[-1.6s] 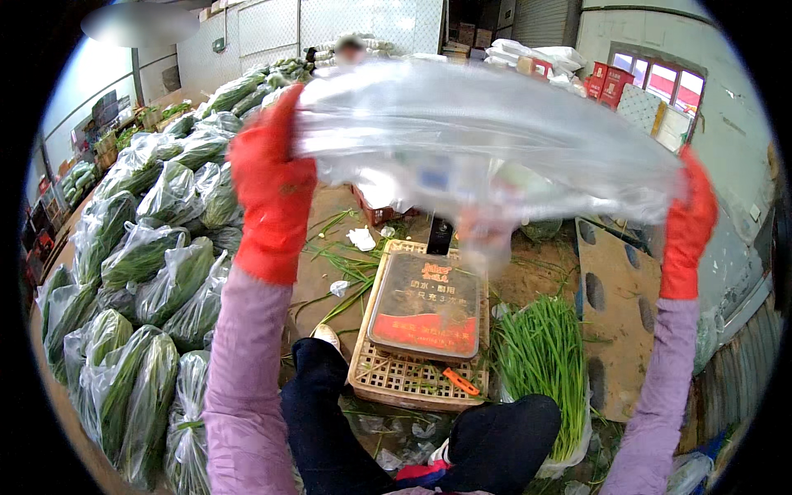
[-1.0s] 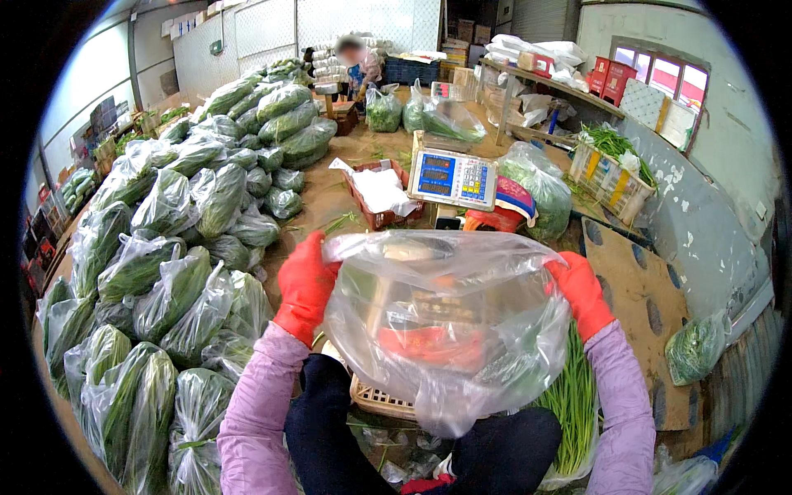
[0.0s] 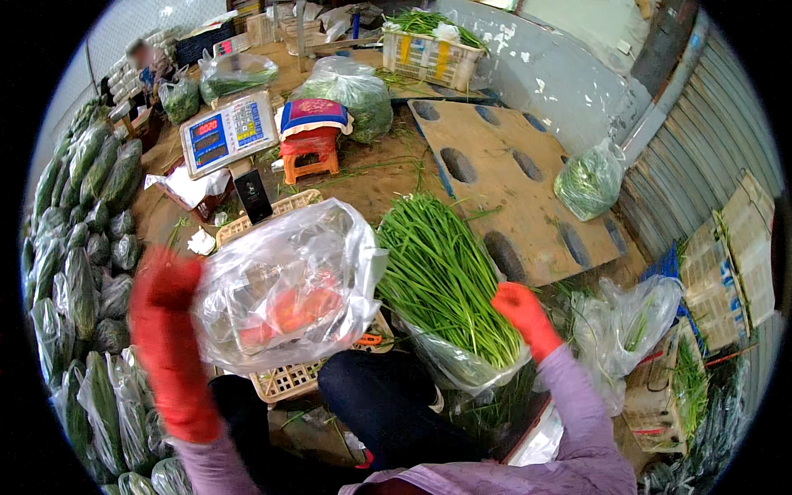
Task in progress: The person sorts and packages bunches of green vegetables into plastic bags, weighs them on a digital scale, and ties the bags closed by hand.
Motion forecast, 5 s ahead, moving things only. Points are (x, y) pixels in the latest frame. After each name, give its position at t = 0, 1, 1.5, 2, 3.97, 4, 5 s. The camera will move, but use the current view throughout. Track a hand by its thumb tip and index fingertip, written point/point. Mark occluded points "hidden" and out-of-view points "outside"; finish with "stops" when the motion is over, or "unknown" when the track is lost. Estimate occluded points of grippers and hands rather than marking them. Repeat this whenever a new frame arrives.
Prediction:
bunch of green chives: hidden (439, 291) (442, 284) (428, 288) (413, 300) (412, 301) (402, 306)
left hand: (171, 285)/(186, 261) (458, 345)/(450, 345) (457, 372)/(457, 343) (448, 345)/(450, 338) (420, 344)/(434, 342) (421, 344)/(436, 342) (421, 350)/(427, 352)
right hand: (492, 304)/(499, 285) (472, 312)/(480, 323) (480, 330)/(487, 320) (498, 322)/(500, 315) (483, 319)/(485, 322) (480, 320)/(480, 325) (452, 328)/(476, 305)

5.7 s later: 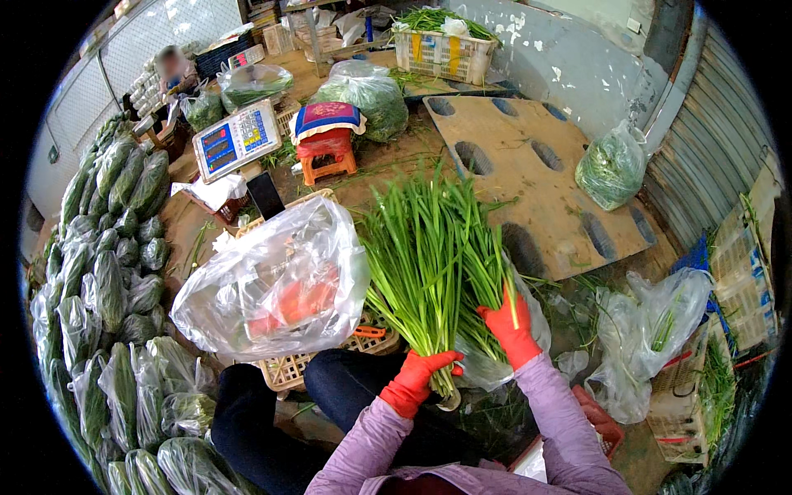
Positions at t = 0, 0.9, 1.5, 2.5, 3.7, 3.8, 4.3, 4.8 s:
bunch of green chives: (415, 285) (439, 291) (419, 299) (471, 296) (557, 212) (517, 275) (471, 236) (141, 320)
left hand: (452, 356)/(452, 343) (458, 351)/(464, 347) (435, 351)/(440, 342) (490, 388)/(472, 345) (462, 393)/(479, 357) (471, 363)/(483, 340) (505, 351)/(464, 260) (205, 355)/(203, 326)
right hand: (477, 306)/(500, 271) (475, 343)/(481, 345) (504, 303)/(497, 303) (493, 362)/(483, 349) (581, 366)/(542, 333) (530, 385)/(503, 367) (452, 379)/(470, 310) (244, 362)/(211, 299)

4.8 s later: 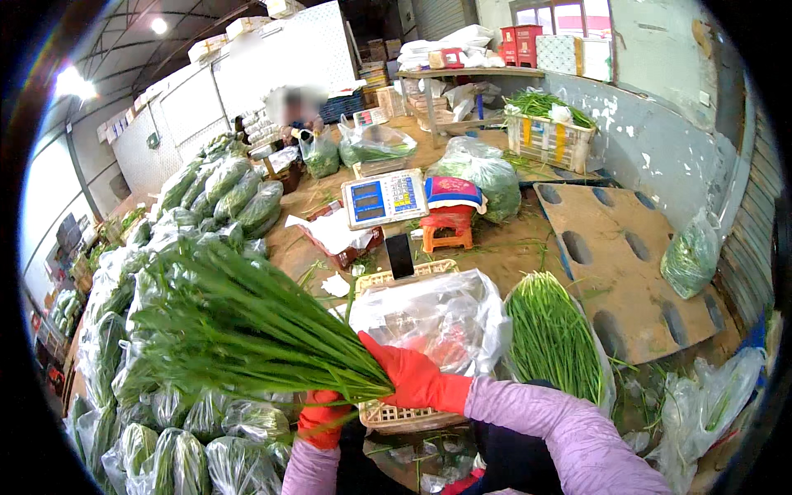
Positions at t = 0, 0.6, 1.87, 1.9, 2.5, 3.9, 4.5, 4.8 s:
clear plastic bag: (431, 322) (369, 296) (400, 331) stops
bunch of green chives: (266, 328) (397, 312) (430, 320) stops
left hand: (338, 378)/(339, 353) (294, 321)/(284, 284) (537, 468)/(554, 437) (537, 466)/(554, 436) (537, 456)/(536, 450) (542, 462)/(540, 459) (532, 404)/(549, 412) (551, 414)/(543, 411)
right hand: (374, 393)/(365, 332) (460, 313)/(449, 295) (551, 422)/(577, 384) (553, 421)/(577, 382) (546, 414)/(582, 382) (574, 401)/(579, 376) (578, 398)/(583, 384) (562, 431)/(559, 422)

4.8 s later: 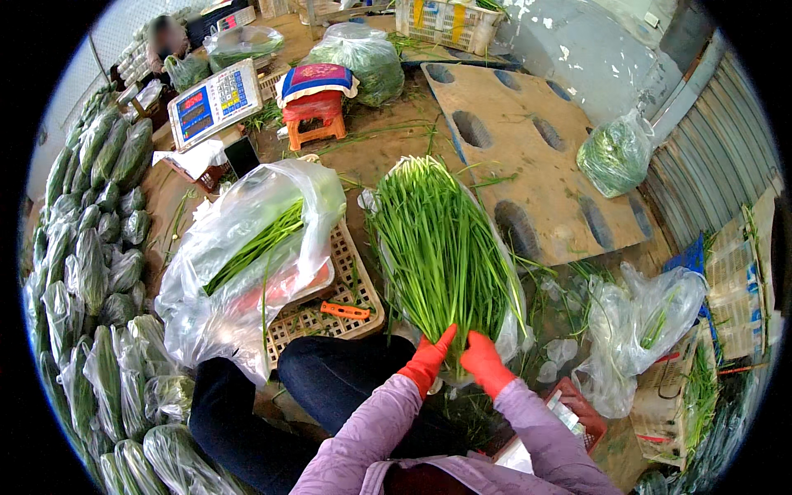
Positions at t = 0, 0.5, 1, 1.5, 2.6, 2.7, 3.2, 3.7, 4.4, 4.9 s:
clear plastic bag: (250, 260) (250, 260) (250, 260) (250, 260) (250, 260) (250, 260) (250, 260) (203, 254) (195, 192) (212, 249)
bunch of green chives: (445, 272) (411, 272) (402, 271) (389, 274) (508, 237) (500, 242) (411, 95) (245, 250) (239, 221) (252, 256)
left hand: (449, 328)/(442, 321) (414, 324)/(422, 317) (430, 349)/(431, 330) (394, 347)/(414, 337) (476, 416)/(492, 360) (459, 438)/(475, 388) (225, 273)/(216, 260) (125, 261)/(118, 257) (90, 233)/(96, 178) (155, 309)/(149, 287)
right hand: (467, 348)/(462, 337) (491, 310)/(489, 296) (429, 342)/(430, 335) (455, 347)/(464, 329) (502, 347)/(472, 312) (504, 342)/(460, 322) (317, 321)/(303, 218) (305, 248)/(289, 222) (299, 79)/(310, 78) (281, 178)/(282, 131)

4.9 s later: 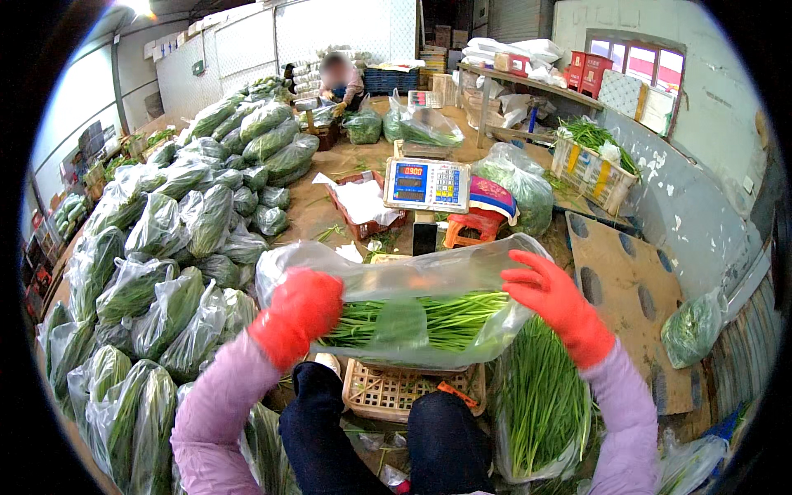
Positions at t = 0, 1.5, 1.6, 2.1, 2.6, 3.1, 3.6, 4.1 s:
small bunch of green chives: hidden (536, 391) (552, 390) (542, 393) (493, 399) (492, 397) (527, 385) (560, 410)
left hand: (327, 316)/(327, 296) (507, 488)/(510, 477) (513, 485)/(516, 476) (514, 468)/(510, 452) (496, 437)/(494, 431) (498, 434)/(493, 428) (518, 441)/(520, 427) (526, 487)/(546, 449)
right hand: (513, 292)/(513, 257) (520, 451)/(539, 439) (541, 449)/(550, 437) (518, 445)/(527, 435) (578, 437)/(587, 435) (508, 446)/(519, 443) (576, 432)/(564, 428) (556, 437)/(549, 427)

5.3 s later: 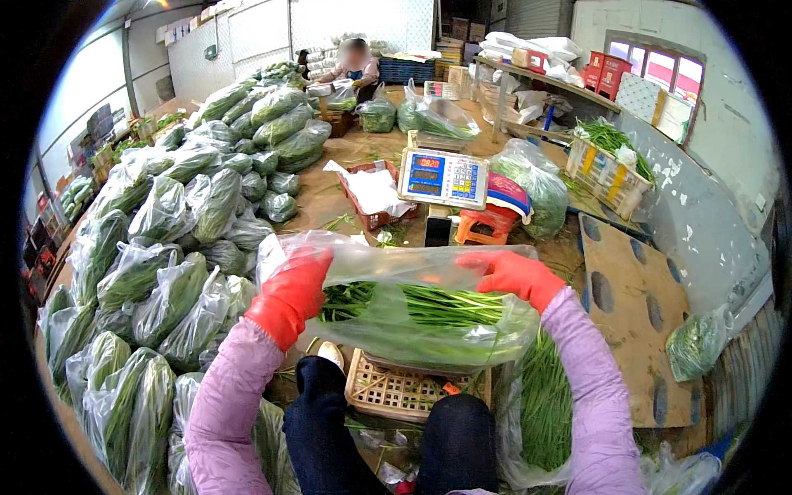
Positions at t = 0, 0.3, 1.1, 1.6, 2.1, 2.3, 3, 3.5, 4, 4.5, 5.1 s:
clear plastic bag: (402, 301) (411, 298) (434, 308) (435, 315) (413, 321) (391, 315) (390, 326) (384, 325) (412, 311) stops
small bunch of green chives: (415, 306) (430, 310) hidden hidden hidden hidden hidden hidden hidden hidden hidden
single chive stalk: hidden hidden hidden (489, 323) (447, 341) (429, 357) outside (479, 353) hidden hidden hidden
left hand: (320, 299)/(326, 253) (399, 352)/(413, 309) (330, 274)/(337, 275) (331, 185)/(351, 181) (305, 189)/(318, 179) (301, 207)/(316, 188) (302, 272)/(313, 210) (293, 277)/(306, 210) (315, 206)/(327, 177) (427, 256)/(434, 230) (444, 344)/(450, 342)
right hand: (478, 288)/(459, 262) (482, 310)/(462, 295) (536, 290)/(543, 271) (583, 228)/(581, 216) (562, 233)/(563, 198) (444, 332)/(418, 284) (481, 68)/(446, 96) (499, 326)/(505, 305) (584, 249)/(580, 257) (466, 212)/(430, 239) (436, 246)/(400, 246)

